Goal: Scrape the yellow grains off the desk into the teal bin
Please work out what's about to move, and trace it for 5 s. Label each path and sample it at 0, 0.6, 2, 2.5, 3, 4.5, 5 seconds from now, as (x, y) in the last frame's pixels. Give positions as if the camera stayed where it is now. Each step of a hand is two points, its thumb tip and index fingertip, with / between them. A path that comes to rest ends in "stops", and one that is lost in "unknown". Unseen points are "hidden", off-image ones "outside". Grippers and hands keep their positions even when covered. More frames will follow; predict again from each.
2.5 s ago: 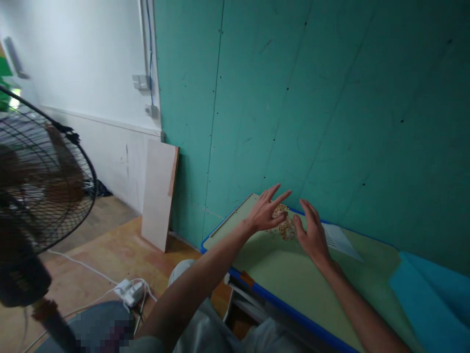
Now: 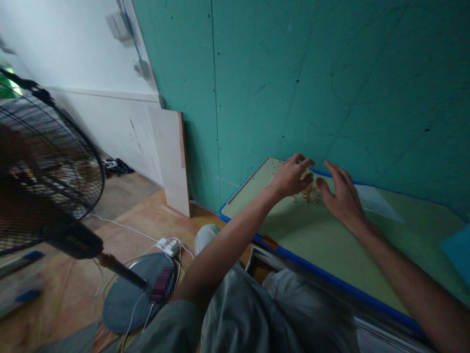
white plastic scraper card: (377, 203) (377, 203) (362, 192) (350, 189) (363, 174) (310, 179) (309, 182)
left hand: (313, 175)/(316, 164) (325, 196)/(333, 190) (300, 171)/(300, 172) (294, 174)/(291, 170) (293, 170)/(291, 169) unknown
right hand: (320, 179)/(326, 161) (324, 187)/(328, 162) (351, 196)/(365, 192) (341, 196)/(354, 190) (367, 181)/(365, 188) (318, 188)/(314, 183) (313, 191)/(309, 184)

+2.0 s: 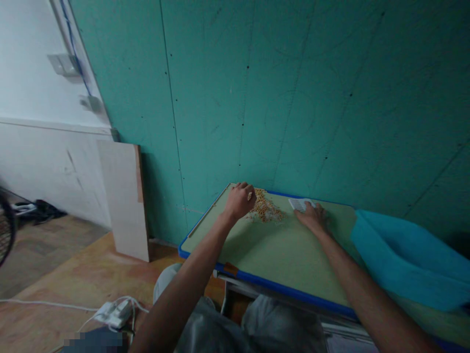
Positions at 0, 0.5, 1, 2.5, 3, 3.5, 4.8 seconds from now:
white plastic scraper card: (303, 205) (295, 204) (299, 192) (264, 200) (263, 203) (264, 200) (276, 196)
right hand: (297, 209)/(305, 204) (290, 210)/(298, 204) (303, 197)/(304, 201) (272, 207)/(268, 203) (268, 211)/(265, 204) (270, 206)/(266, 204) (281, 199)/(282, 203)

